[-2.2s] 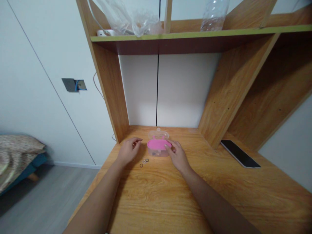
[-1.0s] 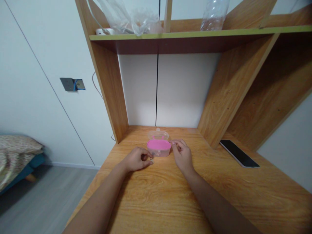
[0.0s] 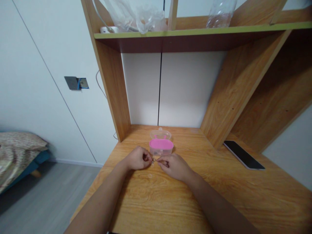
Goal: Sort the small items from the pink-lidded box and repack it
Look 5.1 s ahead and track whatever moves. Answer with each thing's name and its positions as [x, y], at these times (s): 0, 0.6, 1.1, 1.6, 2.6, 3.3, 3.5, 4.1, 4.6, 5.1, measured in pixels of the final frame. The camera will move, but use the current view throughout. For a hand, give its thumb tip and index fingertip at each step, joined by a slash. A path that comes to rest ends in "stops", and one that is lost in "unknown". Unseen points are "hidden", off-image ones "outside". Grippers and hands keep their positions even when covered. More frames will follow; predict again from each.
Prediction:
small silver ring: hidden hidden hidden hidden hidden hidden [151, 162] [157, 161] [159, 158] [160, 157]
left hand: [150, 164]/[151, 165] [153, 163]/[154, 164] [155, 166]/[155, 164] [151, 164]/[150, 162] [144, 159]/[144, 160] [149, 164]/[149, 165] [149, 165]/[150, 163] [160, 164]/[156, 164] [160, 160]/[158, 157] [160, 160]/[160, 159]
right hand: [162, 164]/[157, 164] [160, 165]/[155, 164] [157, 165]/[158, 166] [161, 164]/[157, 163] [164, 164]/[163, 166] [164, 164]/[162, 166] [164, 164]/[162, 166] [160, 164]/[157, 160] [160, 160]/[157, 159] [161, 159]/[158, 154]

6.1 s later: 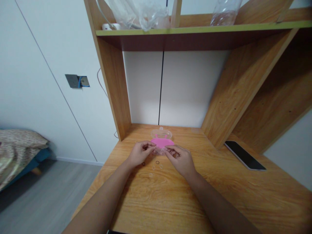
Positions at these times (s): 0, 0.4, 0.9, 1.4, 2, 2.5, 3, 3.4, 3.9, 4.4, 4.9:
small silver ring: [164, 150] [160, 151] [160, 153] [161, 154] [160, 152] [168, 145] [169, 144] [170, 144] hidden hidden hidden
left hand: [157, 148]/[157, 148] [159, 152]/[158, 152] [158, 154]/[160, 153] [159, 155]/[161, 154] [159, 153]/[160, 153] [152, 144]/[154, 149] [154, 148]/[158, 146] stops
right hand: [166, 151]/[165, 149] [163, 153]/[161, 150] [162, 155]/[159, 152] [161, 156]/[159, 153] [162, 154]/[159, 153] [169, 146]/[168, 146] [171, 145]/[170, 145] [172, 145]/[172, 145] [174, 147]/[171, 144] [173, 150]/[170, 143] [173, 152]/[168, 145]

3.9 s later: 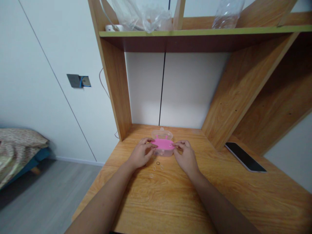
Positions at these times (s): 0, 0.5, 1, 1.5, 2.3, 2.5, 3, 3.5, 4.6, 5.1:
left hand: [154, 149]/[158, 147] [154, 149]/[158, 148] [153, 149]/[158, 148] [153, 149]/[157, 145] [144, 166]/[144, 167] [146, 167]/[147, 167] [151, 164]/[152, 164] [159, 165]/[157, 163] [160, 165]/[156, 161] [161, 164]/[156, 159]
right hand: [175, 148]/[172, 145] [174, 151]/[171, 144] [174, 153]/[169, 146] [173, 151]/[167, 147] [165, 166]/[162, 167] [165, 167]/[163, 168] [163, 165]/[158, 165] [163, 165]/[161, 165] [163, 162]/[161, 163] [163, 162]/[162, 162]

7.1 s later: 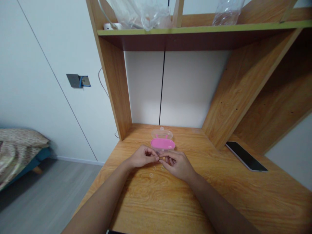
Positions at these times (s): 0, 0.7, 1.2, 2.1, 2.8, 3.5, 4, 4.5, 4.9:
small black ring: [159, 159] [160, 158] [160, 157] [160, 156] [162, 154] [173, 144] [172, 145] [168, 143] [168, 143]
left hand: [161, 159]/[159, 162] [160, 158]/[158, 161] [161, 158]/[159, 161] [160, 156]/[159, 161] [158, 150]/[156, 161] [155, 151]/[158, 144] [156, 152]/[160, 145] [154, 150]/[158, 143] [152, 149]/[156, 142]
right hand: [162, 161]/[159, 157] [161, 160]/[158, 157] [161, 160]/[159, 157] [161, 160]/[159, 151] [164, 156]/[162, 153] [173, 143]/[174, 143] [172, 145]/[173, 144] [176, 142]/[174, 145] [164, 159]/[161, 160]

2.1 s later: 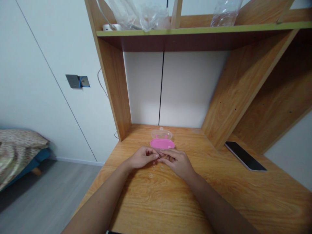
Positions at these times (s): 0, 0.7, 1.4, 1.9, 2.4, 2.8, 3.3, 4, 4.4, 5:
small black ring: [159, 156] [162, 154] [173, 144] [171, 145] [167, 143] stops
left hand: [160, 156]/[158, 161] [157, 150]/[155, 161] [155, 151]/[157, 144] [156, 152]/[159, 145] [154, 150]/[157, 144] [152, 149]/[155, 143] [149, 158]/[150, 158] [152, 160]/[152, 162] [156, 157]/[145, 164] [156, 152]/[146, 163]
right hand: [160, 160]/[158, 151] [164, 156]/[162, 154] [173, 143]/[173, 144] [172, 145]/[172, 144] [175, 142]/[173, 145] [163, 159]/[161, 161] [163, 167]/[160, 166] [157, 172]/[154, 170] [157, 173]/[156, 173] [152, 174]/[154, 174]

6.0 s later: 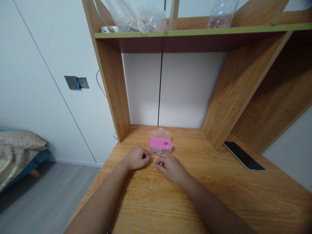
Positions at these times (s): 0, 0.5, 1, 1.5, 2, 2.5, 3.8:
small clear ring: [156, 167] [156, 167] [156, 167] [156, 167] [155, 166] [156, 164] [158, 152]
left hand: [151, 157]/[144, 163] [148, 166]/[148, 168] [150, 164]/[151, 165] [151, 165]/[152, 167] [153, 168]/[156, 167] [158, 166]/[155, 165] [158, 152]/[159, 150]
right hand: [157, 164]/[157, 167] [161, 170]/[161, 169] [162, 163]/[160, 165] [158, 169]/[157, 170] [161, 161]/[160, 162] [163, 157]/[161, 157] [163, 153]/[158, 152]

